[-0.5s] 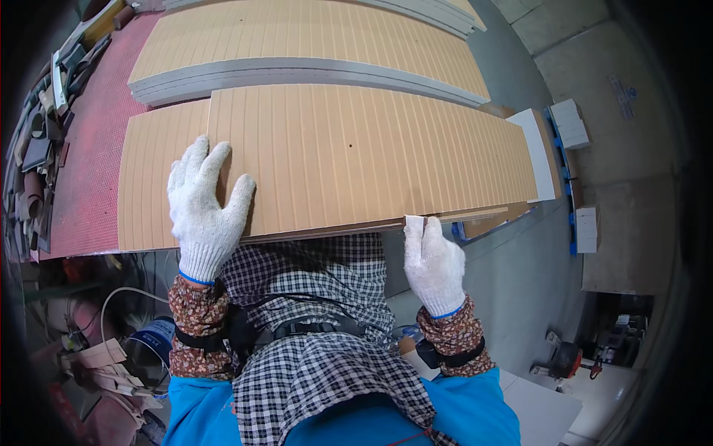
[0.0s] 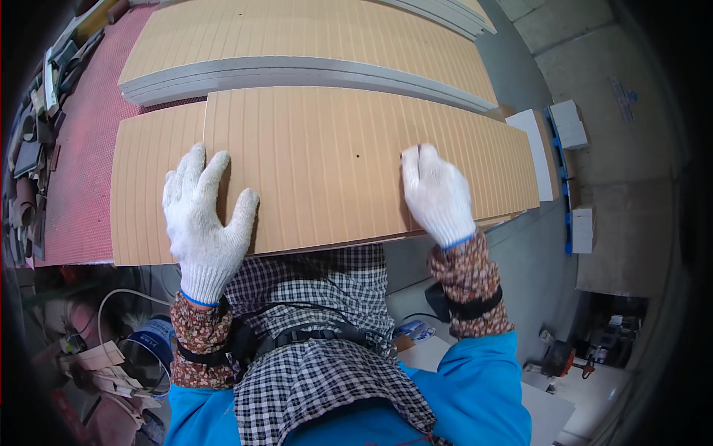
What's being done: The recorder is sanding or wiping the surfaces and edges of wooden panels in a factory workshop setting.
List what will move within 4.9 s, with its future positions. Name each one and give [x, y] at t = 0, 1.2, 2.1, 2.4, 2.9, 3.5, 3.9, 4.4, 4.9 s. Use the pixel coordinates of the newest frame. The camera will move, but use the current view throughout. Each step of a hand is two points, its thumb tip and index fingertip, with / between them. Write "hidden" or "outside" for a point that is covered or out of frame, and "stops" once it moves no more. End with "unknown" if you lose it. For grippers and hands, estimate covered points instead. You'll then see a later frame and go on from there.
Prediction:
small folded piece of sandpaper: [410, 153] [421, 234] [397, 122] [383, 70] [408, 192] [403, 237] [392, 151] [379, 69] [397, 207]
left hand: [241, 196]/[218, 158] [240, 193]/[218, 158] [241, 198]/[220, 160] [240, 196]/[219, 161] [240, 194]/[215, 161] [242, 193]/[218, 158] [243, 198]/[220, 161] [245, 196]/[223, 160] [251, 202]/[228, 170]
right hand: [408, 156]/[416, 164] [416, 236]/[422, 244] [397, 133]/[407, 142] [382, 71]/[392, 82] [405, 199]/[410, 205] [401, 246]/[403, 229] [388, 157]/[399, 162] [374, 76]/[384, 82] [395, 219]/[397, 210]

